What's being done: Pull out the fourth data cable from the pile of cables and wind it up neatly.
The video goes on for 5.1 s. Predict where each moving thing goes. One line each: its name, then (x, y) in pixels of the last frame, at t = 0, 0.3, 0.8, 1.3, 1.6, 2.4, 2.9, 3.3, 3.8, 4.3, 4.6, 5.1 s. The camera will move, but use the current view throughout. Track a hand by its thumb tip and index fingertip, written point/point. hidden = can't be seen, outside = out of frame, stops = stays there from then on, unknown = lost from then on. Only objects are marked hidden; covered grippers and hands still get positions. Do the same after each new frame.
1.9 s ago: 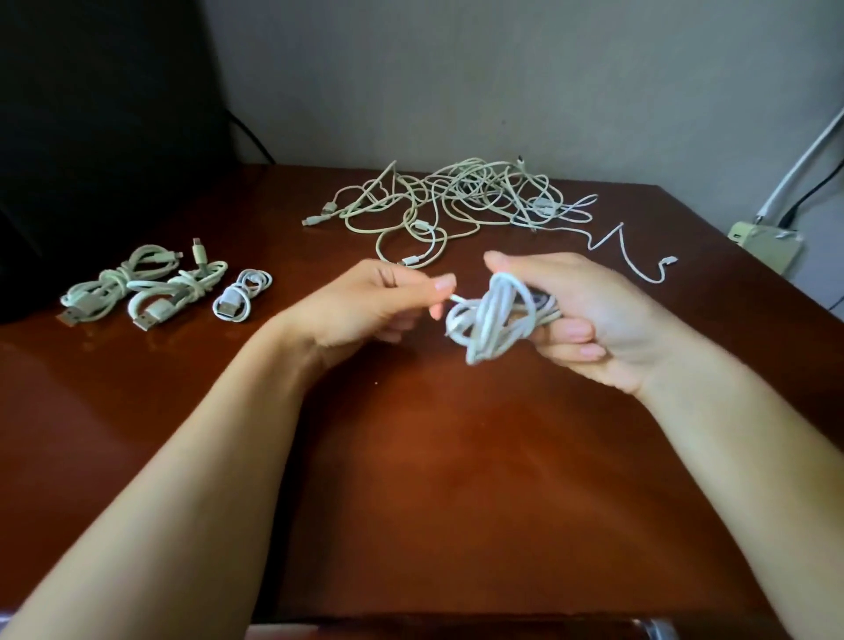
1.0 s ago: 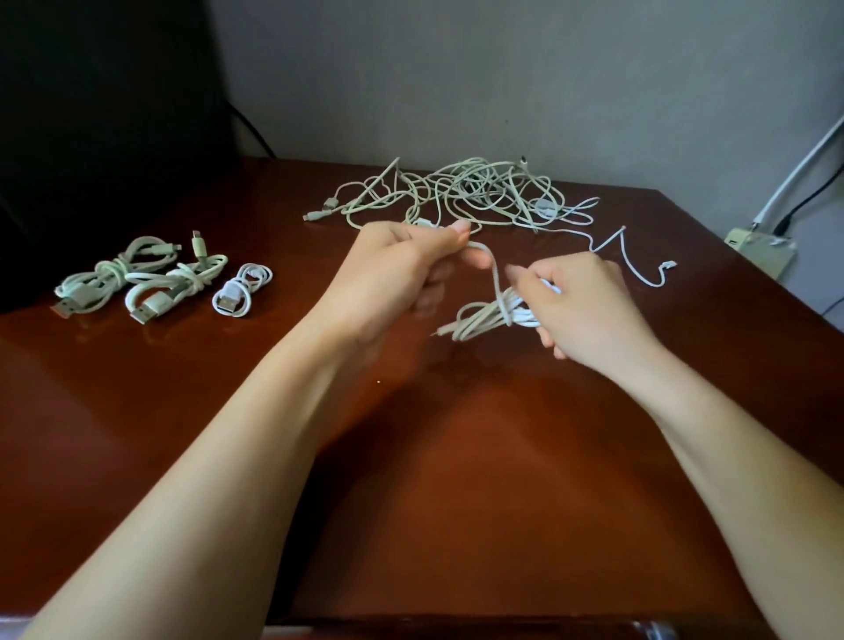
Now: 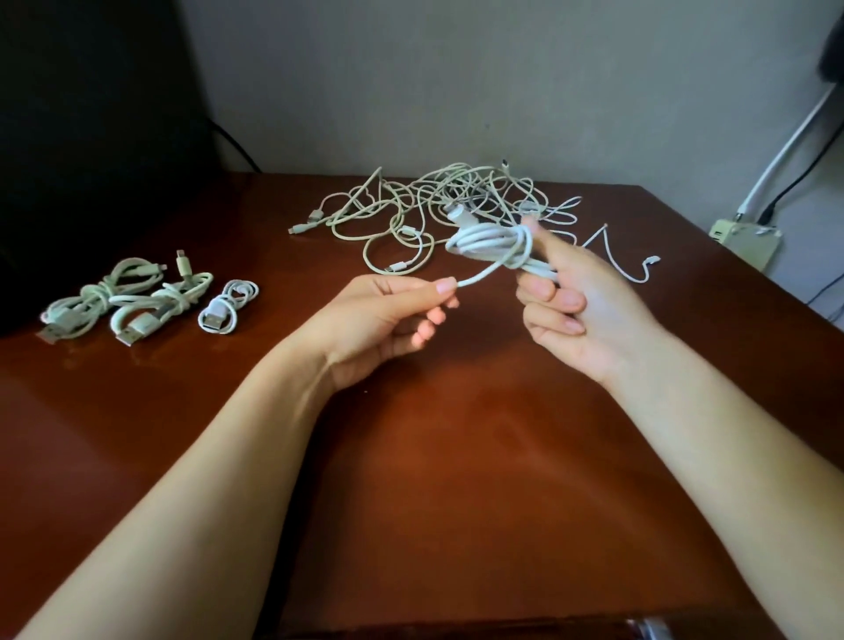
white coiled data cable: (501, 248) (476, 307) (459, 314) (480, 295) (481, 292) (454, 261) (451, 264) (450, 265) (451, 255) (450, 260) (456, 268) (470, 288)
left hand: (461, 294)/(464, 315) (457, 302)/(468, 302) (459, 255)/(467, 272) (494, 313)/(499, 260) (485, 296)/(502, 261) (448, 277)/(472, 228) (447, 275)/(465, 220) (448, 278)/(455, 234) (447, 266)/(455, 225) (448, 263)/(454, 231) (459, 269)/(466, 244) (460, 293)/(475, 261)
right hand: (519, 219)/(515, 245) (478, 256)/(482, 301) (461, 256)/(481, 311) (499, 259)/(491, 277) (495, 263)/(483, 284) (464, 241)/(455, 251) (465, 264)/(450, 259) (465, 270)/(451, 263) (470, 262)/(455, 246) (474, 260)/(449, 248) (478, 270)/(455, 254) (485, 286)/(461, 282)

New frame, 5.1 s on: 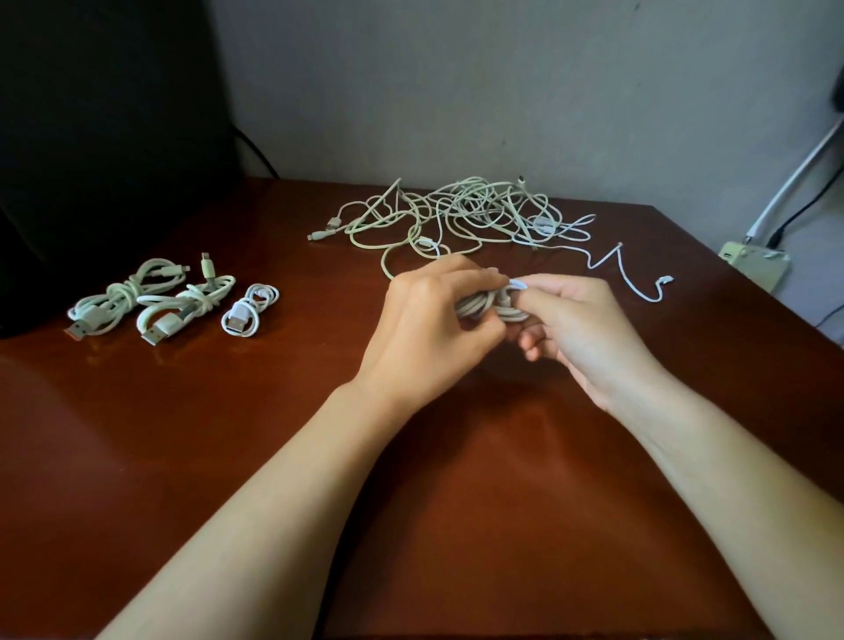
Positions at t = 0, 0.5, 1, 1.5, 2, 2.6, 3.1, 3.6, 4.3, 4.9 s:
white coiled data cable: (493, 301) (485, 281) (491, 296) (473, 283) (462, 276) (476, 287) (486, 297) (498, 306) (493, 315) (496, 333)
left hand: (485, 306)/(501, 275) (485, 279)/(494, 264) (491, 293)/(504, 278) (475, 276)/(487, 264) (458, 272)/(469, 263) (477, 282)/(488, 278) (486, 295)/(502, 290) (477, 270)/(499, 322) (489, 289)/(477, 343) (499, 304)/(473, 357)
right hand: (507, 300)/(484, 295) (510, 260)/(498, 264) (514, 250)/(507, 286) (496, 283)/(488, 265) (483, 311)/(486, 256) (499, 282)/(516, 285) (512, 263)/(530, 295) (517, 259)/(530, 284) (516, 283)/(489, 308) (513, 304)/(479, 323)

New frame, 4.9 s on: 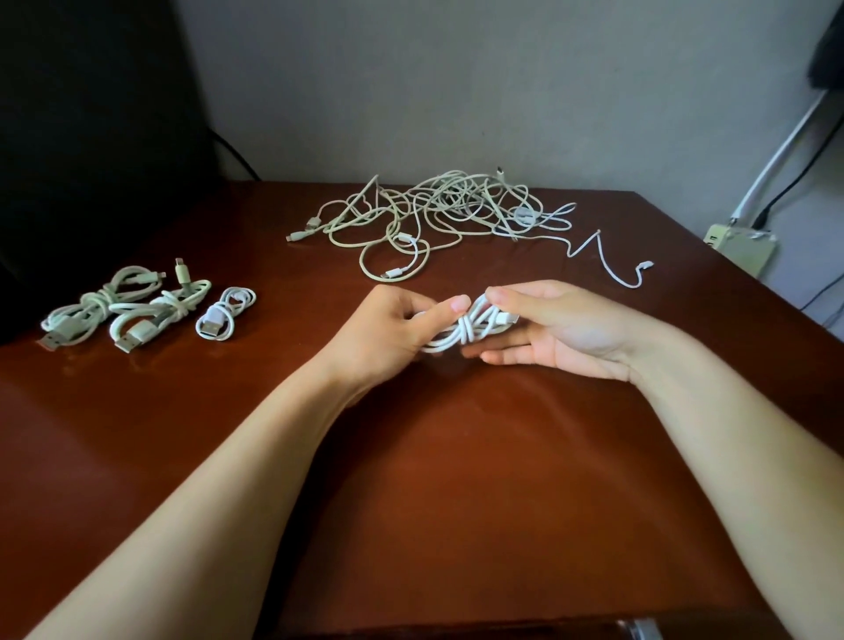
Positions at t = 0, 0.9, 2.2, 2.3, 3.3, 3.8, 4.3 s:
white coiled data cable: (470, 325) (463, 326) (466, 276) (469, 279) (461, 315) (465, 294) (452, 264)
left hand: (471, 296)/(450, 350) (498, 318)/(483, 356) (469, 257)/(446, 331) (479, 262)/(454, 339) (484, 290)/(500, 330) (482, 296)/(490, 310) (464, 290)/(474, 253)
right hand: (483, 295)/(453, 316) (463, 274)/(469, 317) (490, 243)/(466, 258) (493, 240)/(470, 262) (478, 248)/(460, 281) (493, 257)/(473, 255) (496, 250)/(484, 238)

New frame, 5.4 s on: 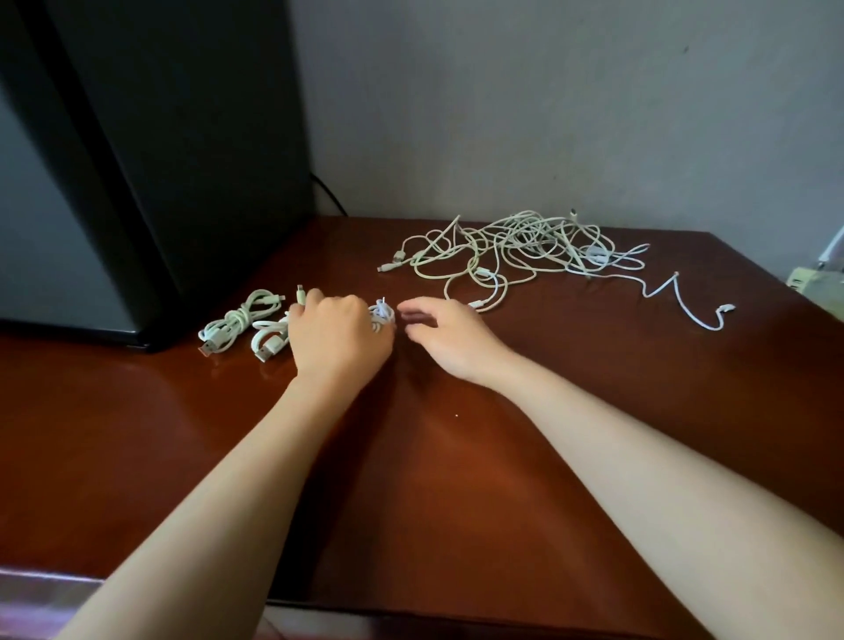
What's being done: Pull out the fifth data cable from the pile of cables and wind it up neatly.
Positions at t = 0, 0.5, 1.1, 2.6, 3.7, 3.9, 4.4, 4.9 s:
thick off-white data cable: (498, 257) (498, 257) (498, 294) (486, 304) (493, 297) (516, 316) (510, 340) (487, 321)
thin white data cable: (622, 267) (622, 267) (609, 277) (632, 272) (624, 288) (624, 288) (597, 291) (613, 293)
left hand: (389, 303)/(356, 320) (442, 301)/(414, 288) (498, 323)/(502, 301) (470, 291)/(487, 286) (505, 277)/(516, 259) (536, 304)/(551, 283) (525, 299)/(528, 323) (475, 279)/(483, 287)
right hand: (409, 327)/(391, 308) (468, 321)/(461, 289) (544, 310)/(530, 311) (642, 275)/(629, 248) (534, 324)/(536, 299) (535, 353)/(522, 317) (548, 343)/(517, 317) (620, 296)/(612, 299)

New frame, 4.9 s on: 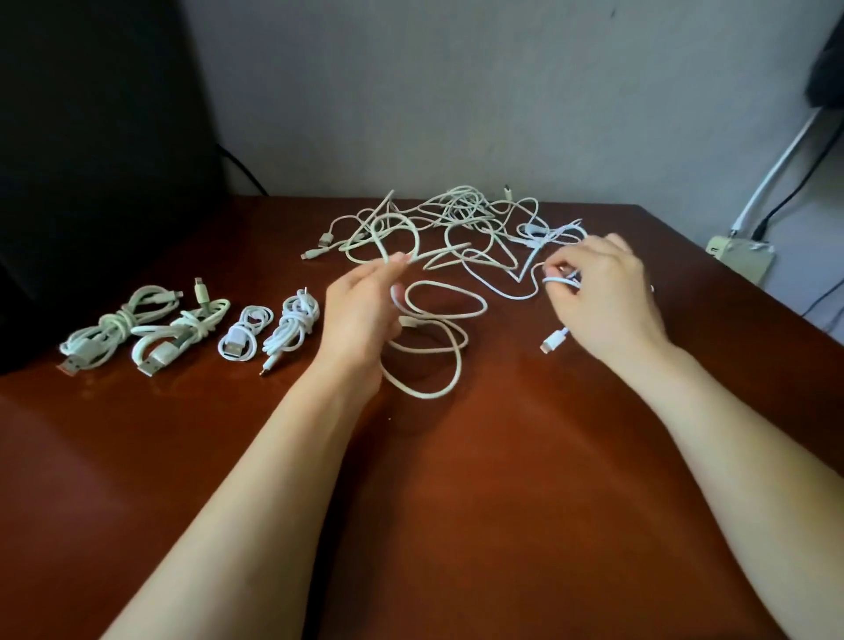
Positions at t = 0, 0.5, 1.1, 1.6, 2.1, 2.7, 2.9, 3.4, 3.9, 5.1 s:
thick off-white data cable: (425, 306) (415, 288) (426, 276) (435, 281) (454, 302) (467, 314) (464, 313) (445, 323) (446, 318) (437, 303)
thin white data cable: (551, 271) (556, 273) (507, 310) stops
left hand: (404, 261)/(414, 269) (403, 238)/(408, 236) (417, 234)/(437, 223) (415, 234)/(429, 227) (422, 275)/(431, 276) (436, 291)/(445, 292) (429, 289)/(439, 289) (440, 257)/(445, 291) (405, 314)/(440, 275) (382, 299)/(428, 260)
right hand: (559, 272)/(551, 275) (521, 335)/(512, 308) (513, 274)/(504, 254) (527, 270)/(499, 263) (573, 252)/(586, 246) (578, 236)/(551, 232) (573, 218)/(542, 218) (477, 276)/(452, 281) (561, 213)/(528, 228) (541, 245)/(519, 238)

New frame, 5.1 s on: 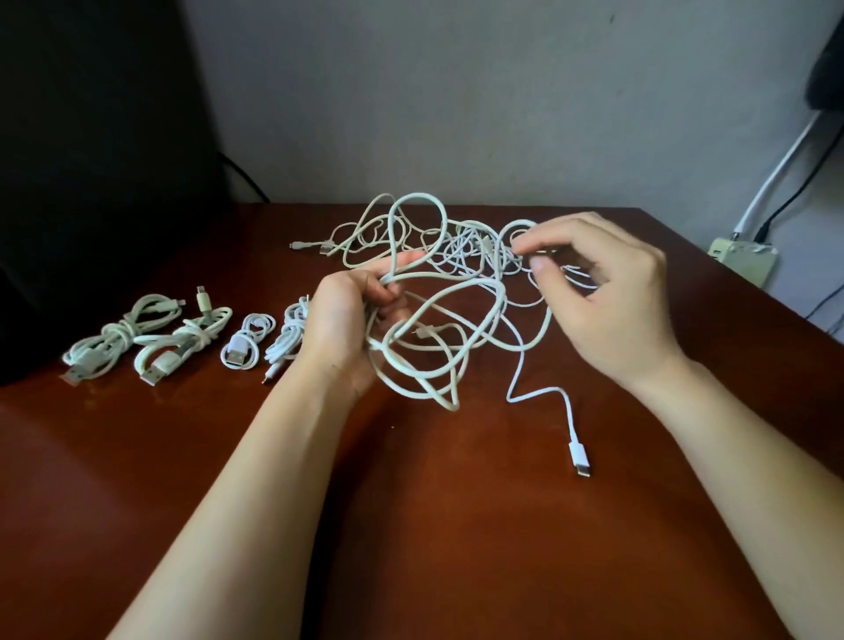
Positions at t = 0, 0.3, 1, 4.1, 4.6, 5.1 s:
thick off-white data cable: (438, 310) (440, 355) (446, 322) (416, 326) (376, 312) (440, 305)
left hand: (383, 306)/(429, 267) (430, 262)/(464, 287) (430, 274)/(449, 248) unknown
right hand: (543, 251)/(520, 245) (461, 317)/(438, 326) (525, 260)/(514, 253) (612, 206)/(601, 189) (470, 331)/(469, 343) (480, 301)/(458, 299)

